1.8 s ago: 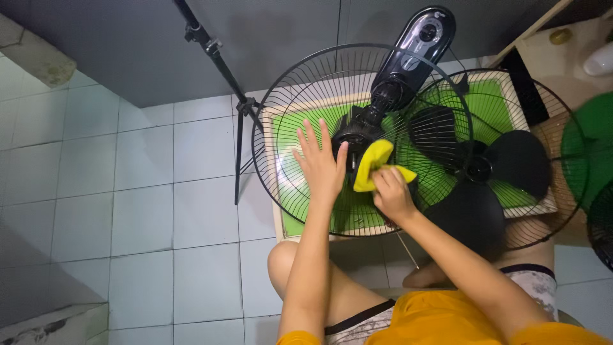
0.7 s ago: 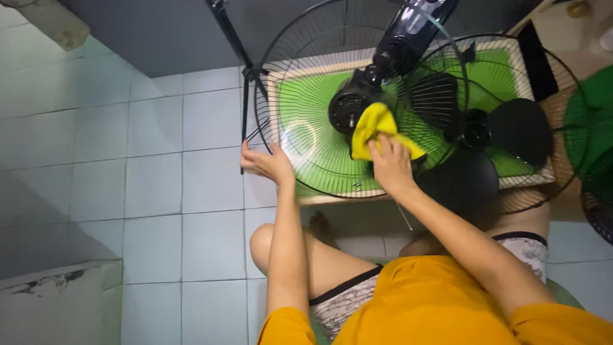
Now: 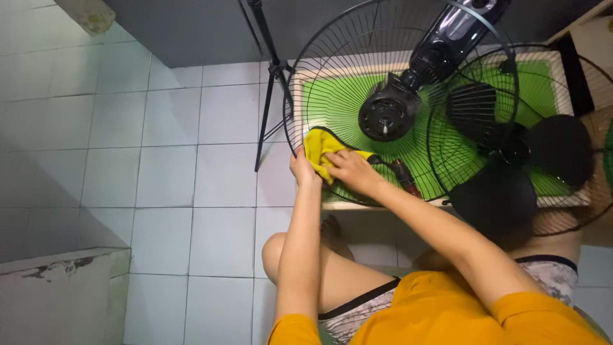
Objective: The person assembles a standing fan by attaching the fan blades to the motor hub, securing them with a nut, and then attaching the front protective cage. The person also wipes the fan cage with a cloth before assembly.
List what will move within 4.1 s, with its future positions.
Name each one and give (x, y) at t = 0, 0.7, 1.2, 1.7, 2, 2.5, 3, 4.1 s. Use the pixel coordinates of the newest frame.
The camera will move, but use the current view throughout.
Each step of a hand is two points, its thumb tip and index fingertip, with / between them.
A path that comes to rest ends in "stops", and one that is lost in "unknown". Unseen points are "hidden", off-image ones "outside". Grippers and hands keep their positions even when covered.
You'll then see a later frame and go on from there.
yellow and black cleaning cloth: (326, 151) (330, 155) (300, 162) (290, 170) (311, 163) (335, 148) stops
black fan body with rear wire cage: (387, 115) (387, 118) (387, 119) (390, 120) (394, 120) (388, 105) (390, 112) (380, 127)
black three-blade fan propeller: (514, 149) (514, 149) (514, 149) (514, 149) (514, 149) (514, 149) (514, 149) (498, 156)
left hand: (301, 146)/(303, 143) (295, 146)/(304, 148) (291, 167)/(285, 158) (287, 165)/(285, 159) (305, 160)/(313, 157) (287, 144)/(305, 142) (300, 130)/(269, 123) (427, 178)/(425, 150)
right hand: (337, 175)/(329, 169) (340, 181)/(326, 170) (324, 178)/(320, 161) (337, 200)/(340, 193) (340, 203)/(340, 198) (357, 207)/(354, 199) (369, 217)/(366, 205) (472, 163)/(511, 146)

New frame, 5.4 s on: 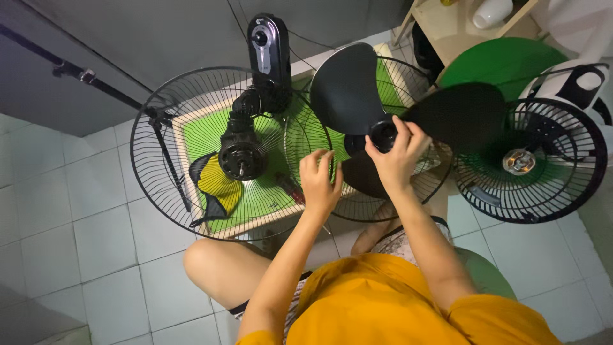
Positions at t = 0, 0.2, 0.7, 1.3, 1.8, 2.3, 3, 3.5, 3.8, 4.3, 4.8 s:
black three-blade fan propeller: (384, 135) (389, 135) (366, 170) (355, 159) (427, 130) (390, 173) (328, 163) (312, 173) (295, 174) (295, 182) (298, 175)
left hand: (337, 164)/(329, 150) (348, 160)/(340, 151) (349, 169)/(345, 165) (297, 175)/(307, 176) (345, 192)/(345, 170) (382, 198)/(361, 169) (279, 181)/(266, 173) (185, 166)/(129, 177) (185, 170)/(144, 176) (190, 171)/(147, 177) (199, 170)/(156, 176)
right hand: (369, 136)/(395, 118) (373, 137)/(401, 117) (352, 173)/(368, 149) (336, 171)/(362, 137) (456, 153)/(435, 135) (413, 159)/(398, 144) (344, 151)/(341, 136) (322, 187)/(326, 152) (307, 198)/(310, 153) (305, 206)/(303, 173) (312, 186)/(300, 187)

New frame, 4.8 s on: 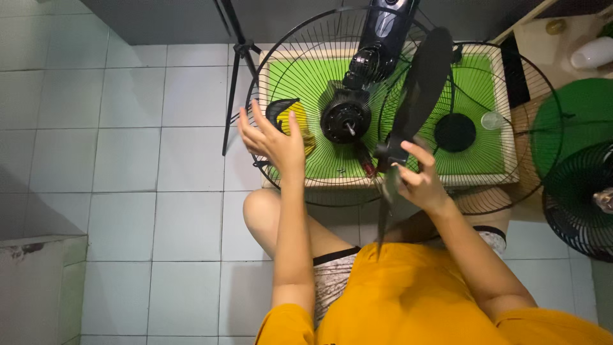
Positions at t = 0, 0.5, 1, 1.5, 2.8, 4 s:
black fan body with rear wire cage: (346, 119) (348, 119) (351, 118) (351, 121) (346, 124) (348, 132)
black three-blade fan propeller: (393, 155) (374, 160) (372, 150) (381, 173) (367, 159) (385, 173)
left hand: (291, 115)/(254, 103) (330, 128)/(331, 116) (336, 133)/(334, 118) (338, 134)/(336, 125) (301, 126)/(308, 118) (262, 137)/(272, 138)
right hand: (392, 172)/(396, 167) (369, 175)/(356, 178) (371, 169)/(354, 155) (373, 179)/(361, 187) (371, 176)/(347, 168) (374, 192)/(367, 185)

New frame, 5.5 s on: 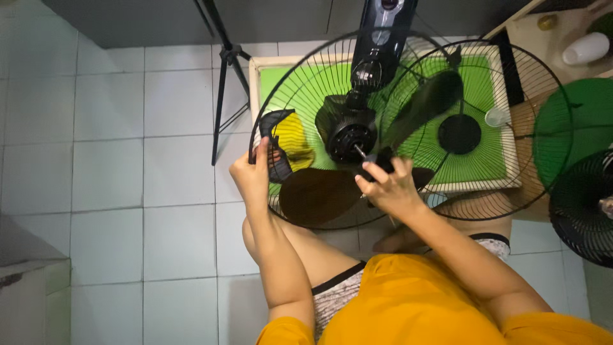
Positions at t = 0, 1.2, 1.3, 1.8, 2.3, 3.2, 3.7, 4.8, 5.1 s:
black fan body with rear wire cage: (349, 136) (343, 129) (344, 129) (347, 132) (349, 131) (349, 133) (349, 131) (347, 92) (346, 104)
black three-blade fan propeller: (379, 168) (383, 165) (381, 165) (385, 163) (399, 165) (395, 169) (384, 154) (373, 102) (411, 57)
left hand: (265, 138)/(269, 144) (261, 136)/(267, 144) (260, 136)/(268, 144) (260, 143)/(268, 148) (277, 153)/(283, 147) (279, 149)/(288, 139) (259, 130)/(277, 134) (273, 158)/(277, 130) (260, 135)/(276, 118)
right hand: (367, 180)/(356, 179) (374, 186)/(367, 178) (372, 185)/(365, 175) (377, 182)/(368, 179) (377, 183)/(389, 180) (388, 185)/(377, 185) (385, 172)/(373, 172) (375, 118)/(368, 76) (408, 84)/(409, 28)

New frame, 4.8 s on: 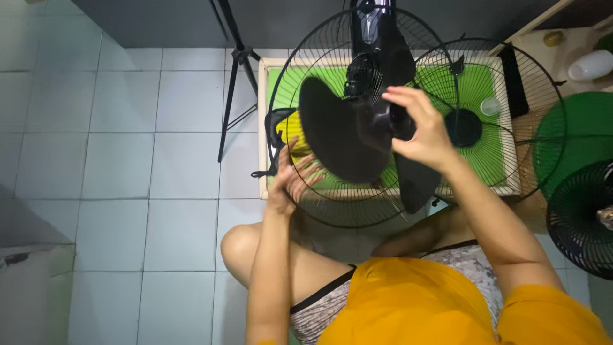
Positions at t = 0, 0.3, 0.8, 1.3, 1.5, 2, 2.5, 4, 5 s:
black fan body with rear wire cage: (364, 110) (364, 121) (387, 112) (406, 105) (413, 104) (417, 105) (417, 103) (350, 135) (340, 127)
black three-blade fan propeller: (391, 122) (430, 81) (447, 72) (476, 81) (484, 84) (485, 90) (485, 88) (352, 160) (336, 162)
left hand: (289, 171)/(293, 143) (279, 148)/(295, 132) (323, 119)/(322, 109) (349, 121)/(345, 108) (358, 122)/(352, 107) (369, 127)/(356, 110) (379, 131)/(362, 114) (257, 140)/(268, 144) (337, 164)/(314, 164)
right hand: (391, 137)/(387, 97) (426, 106)/(429, 54) (439, 94)/(446, 44) (466, 104)/(481, 55) (471, 103)/(488, 58) (479, 101)/(499, 65) (474, 104)/(493, 64) (342, 179)/(343, 149) (344, 180)/(351, 149)

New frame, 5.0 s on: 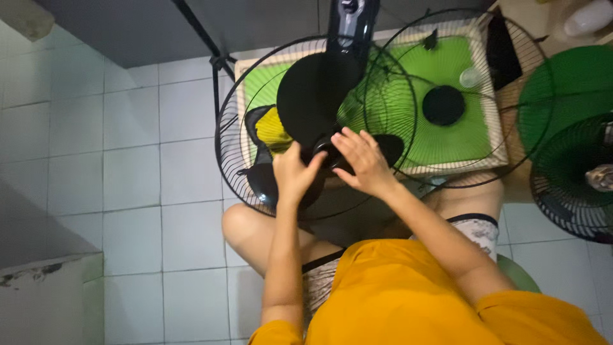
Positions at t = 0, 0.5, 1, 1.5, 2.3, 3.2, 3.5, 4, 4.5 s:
black fan body with rear wire cage: (323, 129) (323, 129) (323, 129) (323, 129) (323, 129) (323, 129) (323, 129) (321, 103) (308, 92)
black three-blade fan propeller: (324, 153) (323, 155) (322, 144) (322, 144) (322, 144) (322, 144) (322, 144) (322, 144) (311, 117)
clear plastic blade nut: (469, 78) (469, 78) (469, 78) (457, 93) (467, 92) (391, 168) (381, 157) (396, 109) (381, 61)
left hand: (325, 155)/(304, 158) (308, 156)/(288, 148) (409, 142)/(415, 121) (431, 141)/(428, 112) (446, 134)/(445, 118) (370, 170)/(381, 172) (334, 166)/(339, 165) (223, 154)/(234, 153) (222, 162)/(235, 169)
right hand: (335, 170)/(335, 138) (343, 174)/(347, 148) (445, 109)/(463, 86) (444, 103)/(450, 92) (471, 102)/(464, 97) (386, 177)/(396, 155) (376, 162)/(384, 145) (396, 113)/(397, 102) (380, 65)/(383, 54)

